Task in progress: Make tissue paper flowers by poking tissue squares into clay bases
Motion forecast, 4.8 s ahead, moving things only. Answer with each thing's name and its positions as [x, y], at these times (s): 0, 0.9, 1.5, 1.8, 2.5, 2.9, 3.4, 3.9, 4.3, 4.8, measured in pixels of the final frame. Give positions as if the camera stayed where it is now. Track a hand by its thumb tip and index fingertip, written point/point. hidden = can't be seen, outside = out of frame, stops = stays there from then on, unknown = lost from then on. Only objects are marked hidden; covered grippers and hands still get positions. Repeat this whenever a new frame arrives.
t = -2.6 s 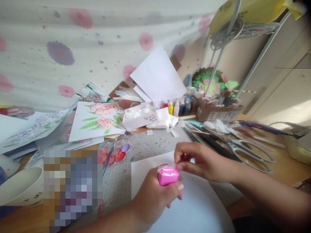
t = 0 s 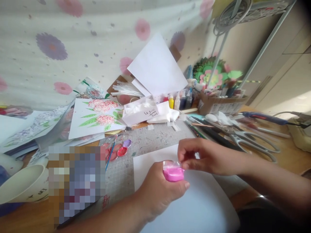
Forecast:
pink clay in plastic packet: [173, 173] [173, 171] [173, 169] [171, 169] [170, 170] [174, 177] [177, 179] [176, 175] [178, 173] [183, 166]
left hand: [190, 183]/[178, 182] [190, 182]/[180, 180] [188, 181]/[182, 182] [188, 180]/[181, 180] [190, 180]/[184, 180] [194, 187]/[186, 189] [194, 189]/[183, 187] [195, 188]/[185, 184] [195, 187]/[186, 179] [177, 170]/[179, 187]
right hand: [183, 167]/[185, 166] [184, 156]/[183, 156] [177, 160]/[185, 163] [184, 162]/[186, 163] [187, 152]/[192, 155] [174, 173]/[172, 177] [168, 170]/[175, 174] [178, 169]/[182, 171] [178, 161]/[187, 164] [183, 163]/[192, 168]

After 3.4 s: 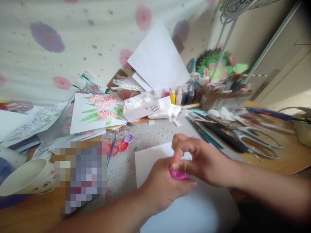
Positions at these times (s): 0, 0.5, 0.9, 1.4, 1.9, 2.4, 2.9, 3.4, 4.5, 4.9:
pink clay in plastic packet: [178, 173] [178, 170] [179, 167] [185, 161] [171, 154] [172, 154] [172, 153] [173, 154] [173, 153] [168, 150]
left hand: [196, 183]/[184, 181] [196, 182]/[187, 178] [197, 181]/[187, 173] [179, 164]/[181, 181] [177, 162]/[178, 172] [178, 158]/[179, 170] [177, 157]/[178, 167] [179, 158]/[179, 171] [178, 163]/[176, 180] [174, 160]/[172, 180]
right hand: [169, 164]/[176, 168] [179, 164]/[183, 165] [180, 155]/[189, 159] [185, 158]/[194, 162] [178, 172]/[182, 168] [183, 165]/[179, 163] [180, 161]/[178, 163] [182, 164]/[180, 165] [181, 167]/[183, 174] [180, 160]/[181, 166]

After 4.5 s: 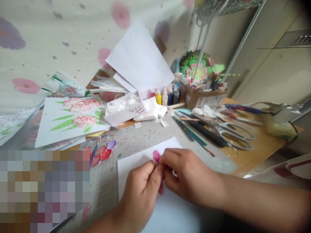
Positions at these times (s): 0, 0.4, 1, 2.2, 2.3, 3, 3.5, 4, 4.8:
pink clay in plastic packet: [157, 157] [151, 156] [150, 157] [159, 167] [160, 168] [157, 174] [159, 180] [156, 179] [154, 171]
left hand: [161, 168]/[161, 186] [158, 166]/[155, 188] [157, 169]/[157, 193] [168, 171]/[158, 148] [170, 173]/[162, 152] [164, 175]/[162, 155] [165, 173]/[168, 175] [169, 172]/[160, 157] [165, 164]/[155, 156]
right hand: [165, 172]/[166, 179] [164, 164]/[165, 171] [165, 167]/[164, 175] [174, 162]/[165, 155] [175, 163]/[164, 160] [170, 173]/[159, 171] [172, 172]/[157, 172] [170, 175]/[156, 172] [166, 164]/[162, 169]

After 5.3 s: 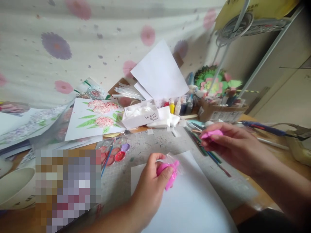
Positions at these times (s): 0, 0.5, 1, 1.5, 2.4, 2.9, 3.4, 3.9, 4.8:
pink clay in plastic packet: [167, 173] [166, 172] [167, 169] [169, 172] hidden hidden [178, 132] stops
small lump of pink clay: [212, 135] [201, 157] [195, 163] hidden hidden hidden [204, 150] [190, 165] hidden
small clear plastic bag: hidden hidden hidden hidden hidden [156, 142] [178, 164] [174, 170] [157, 141]
small lump of black clay: hidden hidden hidden hidden hidden [156, 146] [178, 166] [175, 174] [200, 157]
left hand: [170, 164]/[166, 160] [171, 169]/[169, 161] [169, 162]/[165, 155] [177, 171]/[173, 163] [179, 194]/[183, 193] [164, 163]/[166, 161] [170, 162]/[171, 166] [171, 165]/[167, 172] [162, 156]/[159, 147]
right hand: [210, 134]/[207, 130] [193, 165]/[186, 158] [179, 169]/[173, 160] [179, 172]/[179, 177] [149, 131]/[143, 128] [157, 136]/[160, 140] [190, 158]/[193, 157] [181, 173]/[176, 175] [198, 153]/[195, 154]

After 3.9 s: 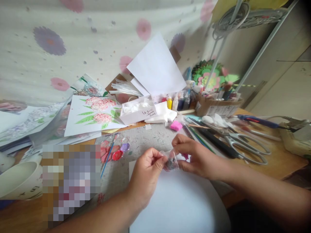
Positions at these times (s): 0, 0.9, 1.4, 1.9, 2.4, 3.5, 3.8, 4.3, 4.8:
small lump of pink clay: [185, 155] hidden hidden [183, 183] [180, 173] [169, 165] [171, 170] [175, 160] [173, 164]
small clear plastic bag: [170, 161] [154, 134] [150, 134] stops
small lump of black clay: [171, 164] [194, 147] [169, 166] [174, 174] [172, 172] [167, 163] [169, 170] [176, 154] [171, 161]
left hand: [167, 156]/[163, 162] [158, 147]/[155, 140] [171, 170]/[181, 176] [184, 178]/[184, 186] [182, 175]/[181, 183] [180, 168]/[176, 169] [185, 174]/[178, 175] [169, 157]/[176, 169] [178, 163]/[172, 152]
right hand: [176, 163]/[171, 164] [192, 144]/[189, 145] [175, 168]/[160, 166] [184, 176]/[165, 168] [179, 174]/[161, 169] [178, 176]/[173, 170] [177, 172]/[170, 173] [184, 150]/[182, 144] [174, 164]/[164, 156]

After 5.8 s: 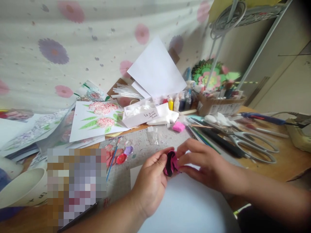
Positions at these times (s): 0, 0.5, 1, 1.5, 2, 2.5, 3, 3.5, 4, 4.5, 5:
small lump of pink clay: [172, 164] [177, 166] [177, 157] [172, 155] [176, 164] [179, 158] [177, 156] [180, 155] [174, 162] [176, 164] [176, 158]
small lump of black clay: [170, 164] [176, 166] [178, 159] [173, 157] [177, 164] [178, 160] [177, 155] [180, 157] [173, 161] [176, 163] [176, 158]
left hand: [166, 153]/[172, 149] [167, 152]/[173, 151] [175, 160]/[174, 158] [166, 151]/[173, 151] [176, 161]/[170, 150] [175, 160]/[173, 162] [179, 162]/[173, 155] [179, 164]/[174, 159] [179, 162]/[170, 147] [184, 168]/[172, 154] [175, 158]/[175, 158]
right hand: [182, 167]/[177, 169] [180, 166]/[182, 164] [186, 156]/[182, 157] [186, 157]/[174, 154] [179, 161]/[174, 159] [192, 140]/[192, 137] [184, 152]/[180, 149] [184, 142]/[183, 137] [179, 170]/[171, 161] [181, 166]/[174, 166] [185, 152]/[177, 148]

